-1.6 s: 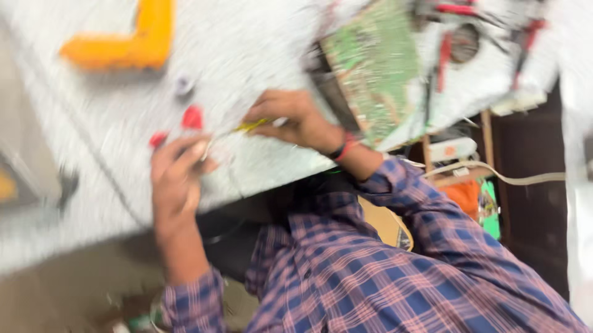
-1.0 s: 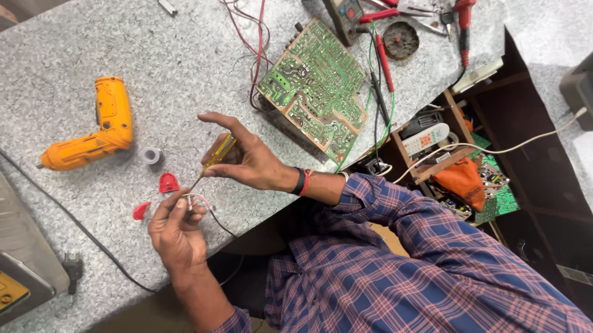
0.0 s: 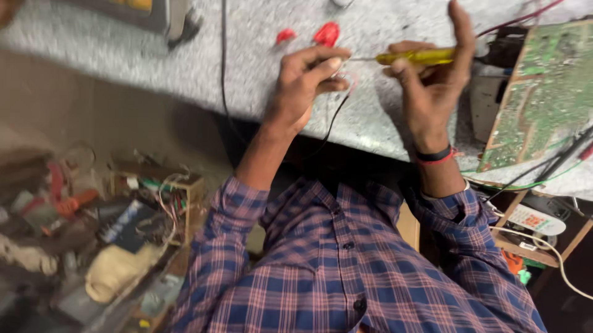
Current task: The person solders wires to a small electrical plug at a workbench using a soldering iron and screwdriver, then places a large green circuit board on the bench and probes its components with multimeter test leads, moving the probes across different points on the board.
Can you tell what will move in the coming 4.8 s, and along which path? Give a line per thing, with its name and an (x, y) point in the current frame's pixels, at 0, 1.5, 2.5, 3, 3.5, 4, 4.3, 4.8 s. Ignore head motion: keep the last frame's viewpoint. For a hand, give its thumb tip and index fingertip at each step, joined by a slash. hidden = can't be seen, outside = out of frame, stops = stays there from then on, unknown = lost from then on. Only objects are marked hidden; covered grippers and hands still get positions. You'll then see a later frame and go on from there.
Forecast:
yellow-handled screwdriver: (410, 57) (402, 62) (396, 62) (389, 71) (390, 73) (421, 56) (412, 53) (402, 59)
white plug insert with two brass pins: (338, 68) (336, 67) (335, 70) (334, 71) (337, 71) (340, 65) (342, 67) (350, 73)
black power cord: (228, 116) (226, 130) (222, 129) (220, 128) (221, 130) stops
left hand: (336, 62)/(347, 54) (332, 60)/(348, 56) (331, 66)/(345, 62) (330, 65)/(342, 59) (331, 67)/(345, 60) (333, 70)/(343, 55) (335, 71)/(345, 53) (345, 72)/(353, 59)
right hand: (390, 61)/(455, 12) (402, 70)/(477, 17) (393, 68)/(467, 16) (388, 67)/(479, 16) (389, 68)/(471, 22) (423, 66)/(494, 20) (424, 53)/(469, 17) (355, 78)/(359, 72)

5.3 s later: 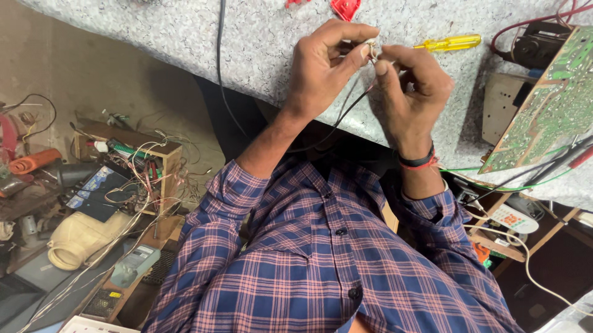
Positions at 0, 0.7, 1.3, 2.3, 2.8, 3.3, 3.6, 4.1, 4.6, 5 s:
white plug insert with two brass pins: (372, 48) (376, 42) (371, 54) (372, 45) (371, 54) (365, 61) (365, 66) (374, 47) (382, 45) (383, 38)
red plug shell half: (295, 2) (295, 2) (295, 2) (295, 2) (295, 2) (295, 2) (295, 2) (295, 2) (321, 21) (335, 39)
left hand: (365, 50)/(374, 33) (369, 54)/(366, 6) (367, 67)/(373, 40) (365, 60)/(361, 38) (365, 63)/(370, 43) (358, 67)/(363, 53) (358, 69)/(364, 61) (341, 48)/(337, 15) (321, 11)/(307, 16) (351, 72)/(339, 53)
right hand: (377, 59)/(384, 47) (383, 44)/(389, 42) (376, 50)/(376, 61) (384, 50)/(388, 44) (378, 59)/(384, 48) (370, 66)/(377, 60) (363, 71)/(377, 69) (378, 53)/(390, 49) (384, 49)/(390, 37) (385, 50)/(400, 35)

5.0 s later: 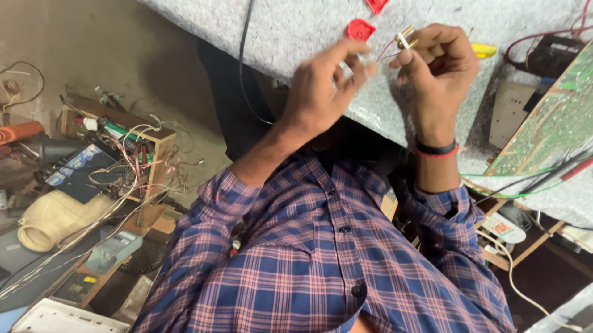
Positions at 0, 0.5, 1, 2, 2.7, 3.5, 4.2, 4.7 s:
white plug insert with two brass pins: (404, 40) (376, 42) (370, 47) (372, 49) (371, 56) (371, 58) (375, 53) (375, 51)
red plug shell half: (359, 31) (359, 31) (360, 38) (365, 43) (366, 48) (361, 41) (368, 54) (366, 53)
red plug shell half: (376, 5) (376, 5) (376, 5) (376, 5) (376, 5) (376, 5) (385, 13) (409, 16)
black power cord: (242, 88) (187, 17) (186, 22) (190, 34) (196, 31) (205, 25) (207, 36) (206, 32)
left hand: (371, 68)/(361, 48) (345, 22)/(342, 12) (343, 29)/(348, 17) (354, 60)/(346, 53) (357, 65)/(351, 52) (355, 58)/(369, 43) (367, 62)/(373, 47) (365, 63)/(372, 44)
right hand: (404, 51)/(421, 39) (369, 58)/(383, 28) (359, 60)/(380, 37) (377, 66)/(379, 57) (377, 69)/(379, 62) (367, 72)/(376, 63) (397, 35)/(392, 12) (400, 41)/(419, 4)

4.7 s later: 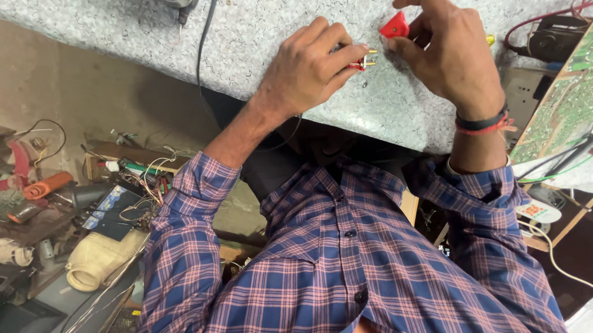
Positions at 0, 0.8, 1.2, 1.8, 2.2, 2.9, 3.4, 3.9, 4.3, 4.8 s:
red plug shell half: (395, 27) (406, 16) (409, 25) (358, 54) stops
left hand: (359, 71)/(363, 52) (356, 69)/(366, 37) (357, 71)/(369, 15) (363, 67)/(370, 2) (362, 66)/(371, 3) (360, 64)/outside (356, 61)/(364, 1) (352, 63)/(355, 12) (344, 57)/(336, 53) (335, 58)/(338, 55)
right hand: (391, 43)/(404, 4) (395, 36)/(416, 1) (418, 42)/(414, 15) (367, 72)/(368, 43) (364, 71)/(367, 43) (364, 73)/(364, 42) (364, 75)/(361, 46) (366, 70)/(363, 43) stops

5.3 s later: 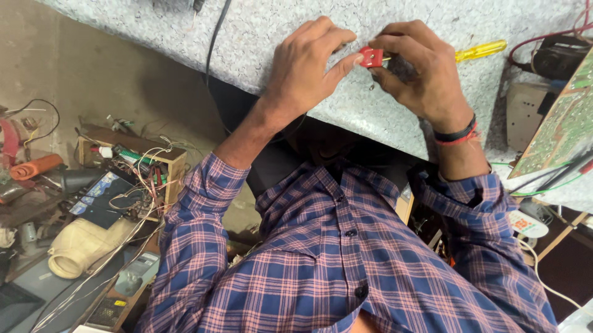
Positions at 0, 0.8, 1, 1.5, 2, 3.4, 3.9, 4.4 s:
white plug insert with two brass pins: (386, 58) (409, 36) (419, 29) hidden hidden hidden hidden hidden
red plug shell half: hidden (388, 46) (398, 38) (402, 53) (400, 93) (410, 104) (406, 99) (412, 101)
red plug shell half: (372, 57) (388, 40) (396, 33) (402, 45) (402, 87) (410, 98) (408, 92) (415, 95)
black power cord: (207, 74) (214, 88) (215, 95) (311, 115) (207, 76) stops
left hand: (361, 61)/(354, 40) (383, 69)/(382, 35) (331, 36)/(313, 2) outside (406, 77)/(407, 68) (395, 100)/(406, 88) (400, 102)/(411, 80) (403, 104)/(416, 83)
right hand: (371, 68)/(374, 44) (390, 47)/(401, 33) (401, 39)/(410, 23) (405, 41)/(418, 32) (401, 90)/(418, 85) (407, 89)/(425, 92) (405, 95)/(424, 93) (404, 105)/(429, 95)

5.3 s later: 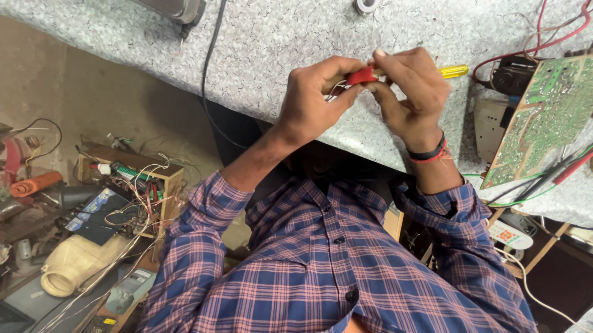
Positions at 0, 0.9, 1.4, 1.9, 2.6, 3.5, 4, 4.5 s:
yellow-handled screwdriver: (452, 71) (385, 76) (374, 67) (377, 68) (377, 76) (372, 74) (363, 69) (372, 76)
white plug insert with two brass pins: (378, 73) (351, 22) (351, 23) (351, 22) (350, 25) (349, 28) stops
red plug shell half: (362, 80) (341, 37) (339, 37) (340, 37) (341, 41) (339, 46) stops
red plug shell half: (361, 75) (337, 34) (337, 33) (336, 34) (338, 38) stops
left hand: (362, 89)/(365, 65) (342, 44)/(336, 35) (342, 43)/(337, 33) (342, 43)/(336, 31) (342, 49)/(336, 41) stops
right hand: (364, 80)/(375, 52) (380, 74)/(389, 65) (376, 69)/(382, 59) (376, 68)/(383, 56) (362, 76)/(382, 69) (360, 73)/(383, 71) (365, 74)/(377, 78) (358, 79)/(380, 74)

